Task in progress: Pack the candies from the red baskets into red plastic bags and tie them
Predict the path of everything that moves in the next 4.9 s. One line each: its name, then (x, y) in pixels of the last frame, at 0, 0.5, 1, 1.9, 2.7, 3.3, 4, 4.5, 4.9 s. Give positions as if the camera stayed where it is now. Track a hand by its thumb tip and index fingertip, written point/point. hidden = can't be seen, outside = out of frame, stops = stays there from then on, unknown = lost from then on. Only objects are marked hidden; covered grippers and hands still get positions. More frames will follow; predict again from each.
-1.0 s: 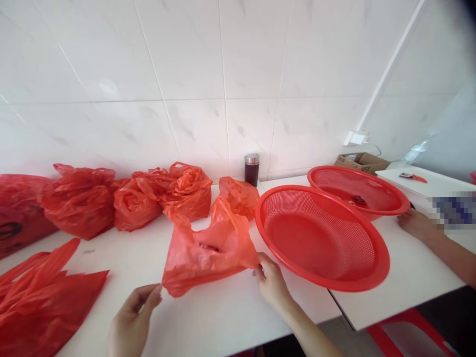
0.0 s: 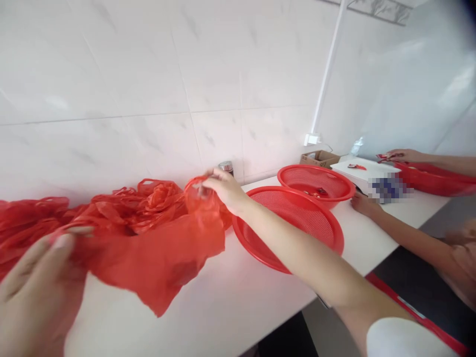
red plastic bag with candies: (160, 258) (173, 262) (172, 287) (179, 288) (175, 309) (190, 293) (181, 292) (179, 294) (168, 294)
right hand: (203, 187)/(204, 184) (206, 189)/(203, 182) (171, 217)/(148, 211) (166, 232)/(170, 243) (186, 264)/(186, 266) (201, 249)/(203, 251) (205, 234)/(206, 241) (205, 237)/(205, 241) (212, 239)/(213, 235)

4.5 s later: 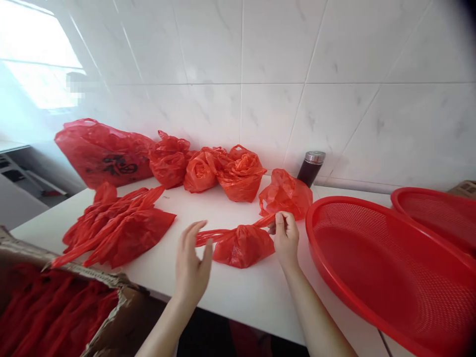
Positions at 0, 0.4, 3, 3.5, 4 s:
tied red plastic bag: hidden hidden (86, 226) outside hidden
left hand: (212, 240)/(209, 225) (237, 228)/(237, 226) (59, 219)/(76, 218) (43, 340)/(74, 336) unknown
right hand: (279, 215)/(274, 218) (285, 220)/(285, 218) (257, 242)/(261, 240) stops

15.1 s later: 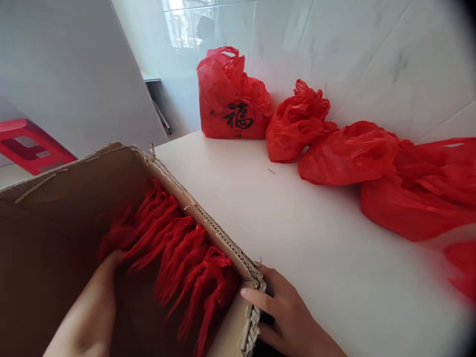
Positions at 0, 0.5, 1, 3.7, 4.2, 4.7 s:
red plastic bag: (460, 264) (460, 264) (448, 243) outside outside outside
right hand: (254, 321)/(242, 292) (274, 344)/(262, 301) outside outside outside unknown

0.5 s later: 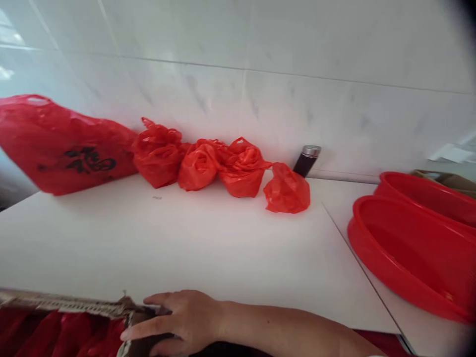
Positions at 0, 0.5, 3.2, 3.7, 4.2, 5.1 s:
red plastic bag: (287, 189) (279, 189) (317, 298) (303, 292) (289, 286) (278, 280)
handful of red wrapped candies: hidden (381, 242) (319, 217) (319, 219) (338, 209) (311, 255)
red and yellow wrapped candy: hidden (358, 254) (358, 254) (358, 254) (353, 245) (346, 231)
right hand: outside/(130, 332) (291, 203)/(288, 197) (332, 222)/(323, 217) (327, 235)/(319, 221) (351, 228)/(337, 213) (360, 242)/(357, 239)

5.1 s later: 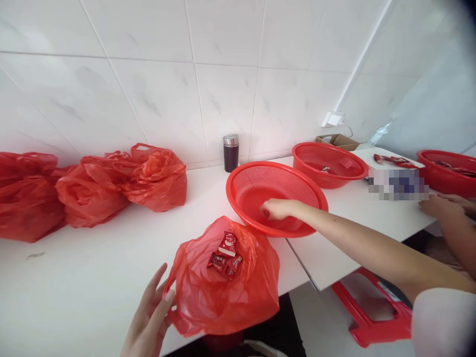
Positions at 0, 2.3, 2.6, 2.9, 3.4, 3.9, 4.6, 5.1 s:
red plastic bag: (225, 280) (173, 236) (175, 267) (164, 275) (128, 289) (161, 292) (166, 266) (169, 278)
left hand: (169, 286)/(165, 266) (136, 267)/(131, 265) unknown
right hand: (272, 220)/(269, 218) (246, 183)/(235, 168) (241, 208)/(226, 202) (229, 209)/(212, 205) (228, 165)/(208, 161) (156, 210)/(130, 213) (175, 207)/(161, 204) (197, 240)/(211, 249)

